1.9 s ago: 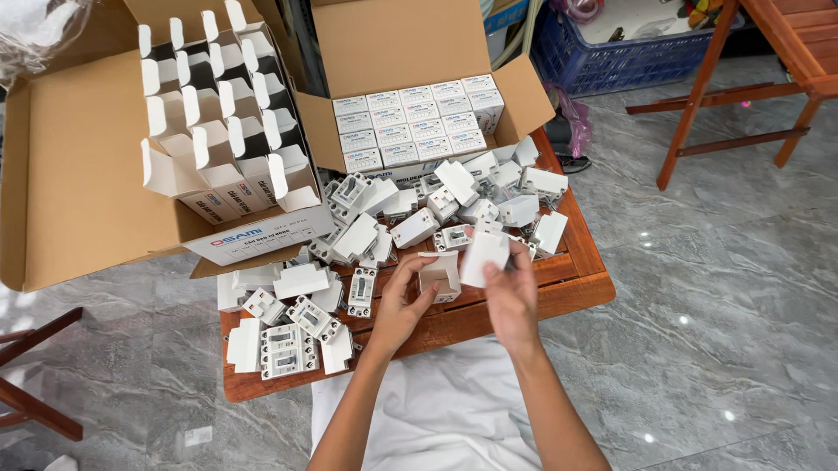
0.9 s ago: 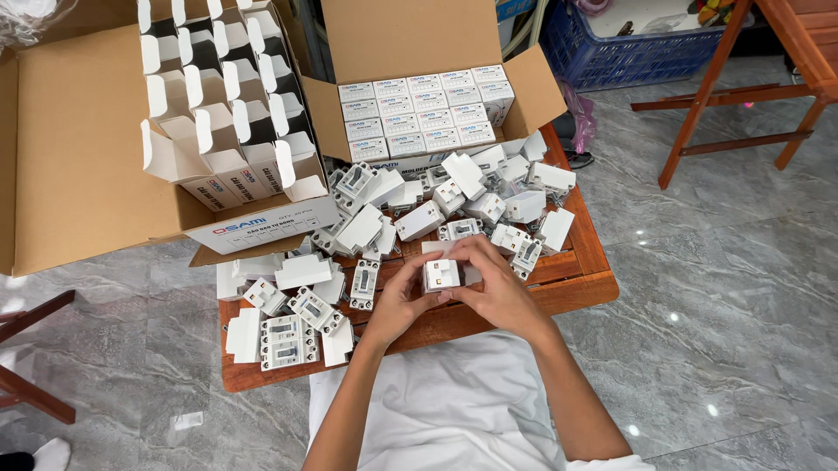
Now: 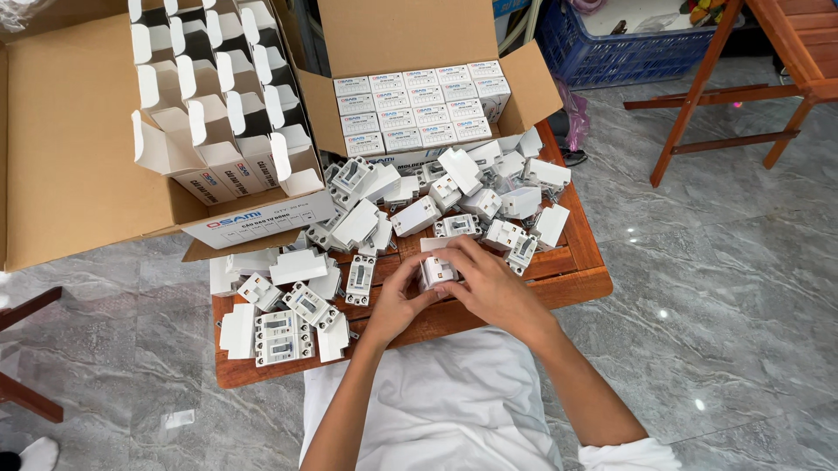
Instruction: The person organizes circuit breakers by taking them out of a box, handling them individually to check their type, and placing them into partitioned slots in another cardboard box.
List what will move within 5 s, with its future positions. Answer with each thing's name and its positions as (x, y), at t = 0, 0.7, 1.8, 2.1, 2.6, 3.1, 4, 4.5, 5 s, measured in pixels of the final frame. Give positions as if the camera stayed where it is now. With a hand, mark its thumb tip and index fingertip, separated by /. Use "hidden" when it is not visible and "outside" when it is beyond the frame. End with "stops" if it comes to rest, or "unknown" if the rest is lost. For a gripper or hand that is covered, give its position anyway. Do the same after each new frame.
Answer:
small clear bag of screws: hidden hidden (506, 181) (503, 179) (519, 170) (481, 226) (451, 271) hidden hidden
left hand: (444, 290)/(437, 251) (444, 293)/(436, 250) (438, 291)/(425, 246) (439, 290)/(426, 247) (438, 291)/(425, 248) (439, 289)/(427, 247) (441, 292)/(429, 249) (441, 291)/(430, 247) (423, 275)/(423, 246)
right hand: (439, 287)/(435, 258) (440, 290)/(440, 270) (505, 190)/(513, 185) (514, 178)/(513, 178) (540, 152)/(533, 148) (480, 240)/(475, 199) (463, 265)/(451, 261) (444, 268)/(445, 270) (448, 289)/(440, 274)

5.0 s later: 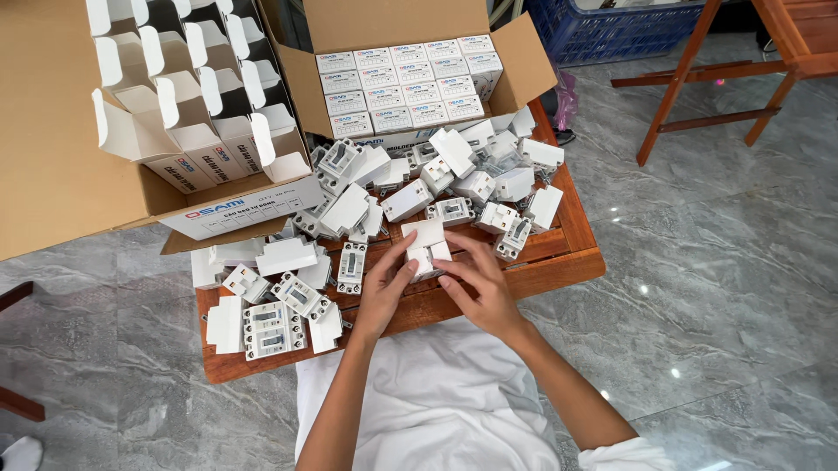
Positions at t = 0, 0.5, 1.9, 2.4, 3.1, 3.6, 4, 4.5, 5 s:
small white product box: (428, 255) (428, 261) (528, 113) (499, 63) (486, 91) (496, 92) stops
white circuit breaker: (407, 200) (407, 200) (407, 200) (407, 200) (407, 200) (411, 199) (421, 202) (422, 241) (419, 243)
left hand: (415, 261)/(414, 232) (410, 266)/(416, 251) (471, 166)/(452, 132) (470, 136)/(443, 120) (459, 126)/(444, 120) (410, 225)/(395, 188) (421, 228)/(405, 188) (429, 258)/(415, 236) (432, 273)/(414, 231)
right hand: (442, 276)/(433, 261) (442, 261)/(442, 248) (529, 118)/(567, 94) (484, 70)/(512, 57) (480, 94)/(487, 88) (446, 223)/(443, 211) (470, 223)/(455, 210) (442, 232)/(440, 210) (437, 234)/(426, 216)

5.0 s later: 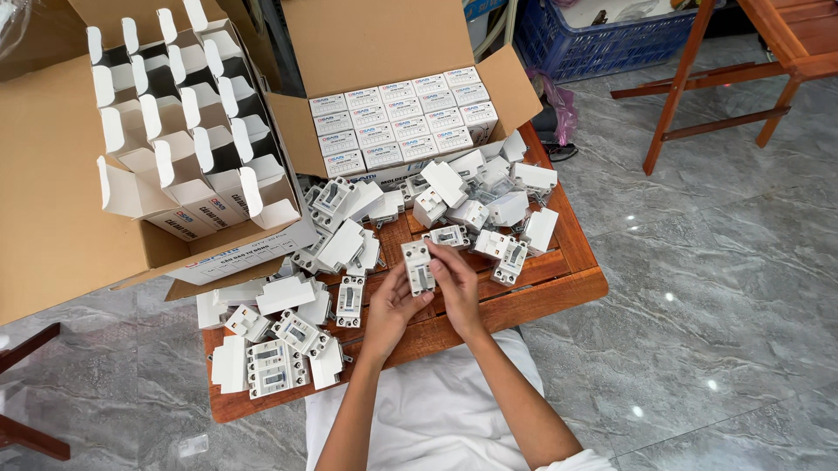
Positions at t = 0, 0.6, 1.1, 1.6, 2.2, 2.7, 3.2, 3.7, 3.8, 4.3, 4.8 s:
left hand: (434, 296)/(415, 255) (419, 286)/(395, 248) (424, 292)/(407, 256) (434, 297)/(418, 260) (410, 283)/(405, 255) (407, 281)/(403, 254) (406, 278)/(403, 255) (416, 287)/(403, 253) (415, 285)/(401, 252) (403, 281)/(396, 255) (402, 281)/(395, 252)
right hand: (434, 258)/(424, 240) (422, 274)/(418, 243) (410, 287)/(425, 234) (428, 270)/(436, 243) (440, 261)/(429, 235) (433, 266)/(425, 237) (434, 267)/(426, 237) (439, 269)/(427, 241) (432, 275)/(425, 242) (410, 288)/(407, 266) (412, 289)/(421, 244)

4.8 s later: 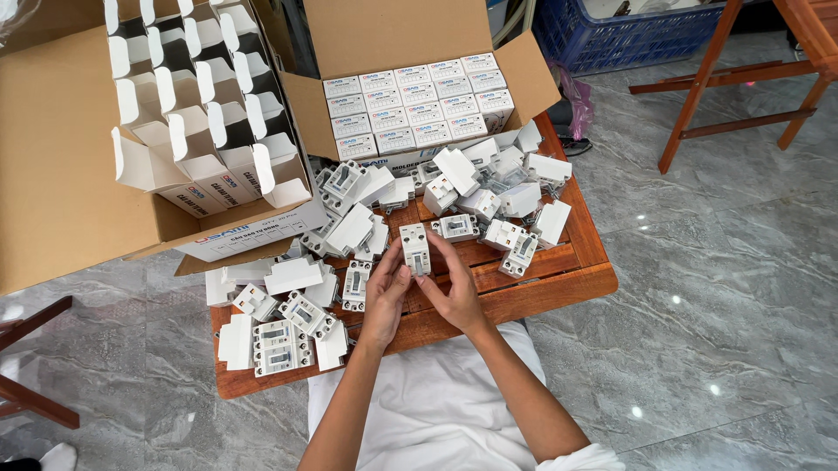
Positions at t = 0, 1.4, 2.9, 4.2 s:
right hand: (418, 275)/(428, 230) (452, 249)/(434, 234) (439, 255)/(445, 223) (439, 262)/(427, 229)

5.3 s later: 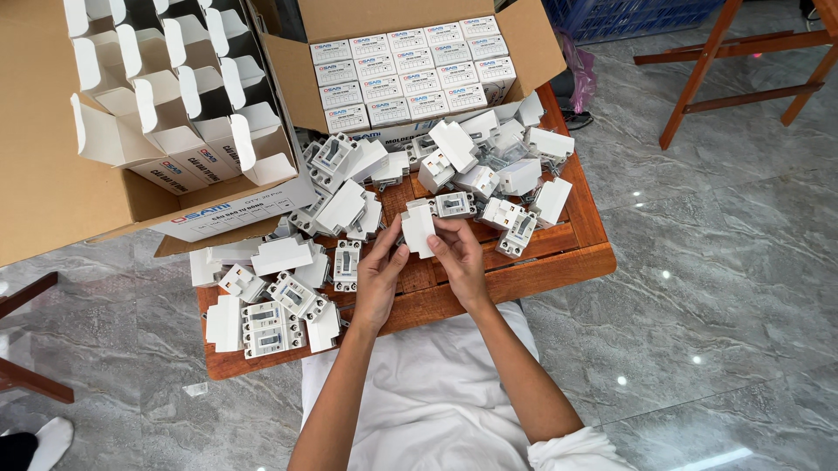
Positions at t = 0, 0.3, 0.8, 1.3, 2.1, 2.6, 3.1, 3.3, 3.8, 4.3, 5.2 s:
small white product box: (264, 147) (264, 147) (264, 147) (264, 147) (264, 147) (264, 147) (264, 147) (264, 147) (264, 147) (264, 147) (231, 129)
left hand: (406, 246)/(396, 215) (399, 243)/(392, 213) (403, 245)/(390, 214) (404, 245)/(386, 211) (394, 242)/(390, 223) (410, 248)/(398, 216) (421, 259)/(399, 219) (422, 256)/(403, 215) (420, 257)/(408, 219) (380, 271)/(382, 224) (257, 160)/(230, 149)
right hand: (432, 236)/(431, 217) (439, 235)/(426, 214) (437, 234)/(420, 223) (435, 237)/(421, 224) (425, 251)/(422, 226) (429, 241)/(426, 222) (429, 246)/(425, 216) (425, 247)/(419, 216) (420, 253)/(419, 214) (417, 245)/(429, 209) (415, 248)/(427, 216)

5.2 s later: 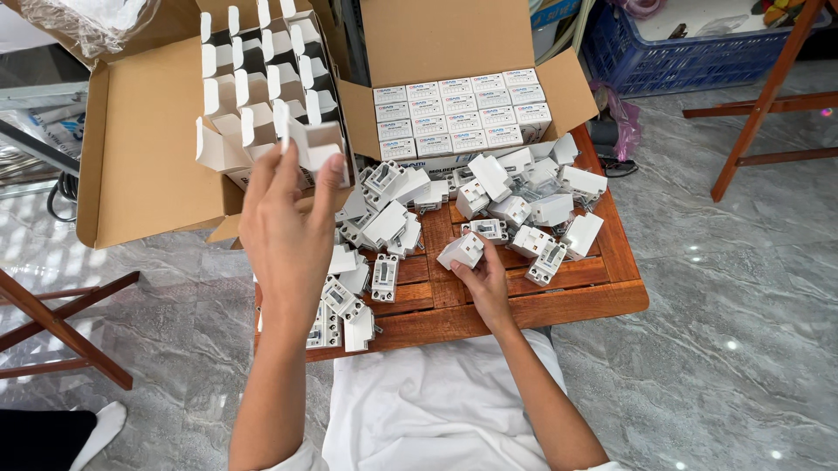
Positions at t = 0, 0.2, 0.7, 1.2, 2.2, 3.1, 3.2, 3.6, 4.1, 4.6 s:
white circuit breaker: (461, 253) (461, 252) (499, 251) (470, 255) (465, 252) (460, 259) (460, 259) (461, 262) stops
small white product box: (312, 141) (275, 121) (449, 253) (457, 247) (466, 259) (468, 255) (468, 254) (470, 258) stops
small clear bag of screws: hidden hidden hidden hidden hidden hidden hidden hidden (464, 163) (476, 226)
left hand: (333, 157)/(313, 151) (265, 172)/(217, 133) (446, 260)/(443, 233) (428, 254)/(452, 238) (454, 240)/(467, 220) (467, 259)/(450, 224) (468, 260)/(451, 225) (470, 264)/(456, 228) (468, 266)/(454, 230) (468, 240)/(457, 205)
right hand: (452, 262)/(464, 234) (453, 263)/(465, 234) (491, 260)/(513, 242) (470, 273)/(485, 239) (470, 272)/(461, 237) (479, 219)/(474, 215) (470, 196)/(467, 195) (450, 174)/(451, 182) (451, 167)/(454, 170) (491, 225)/(487, 227)

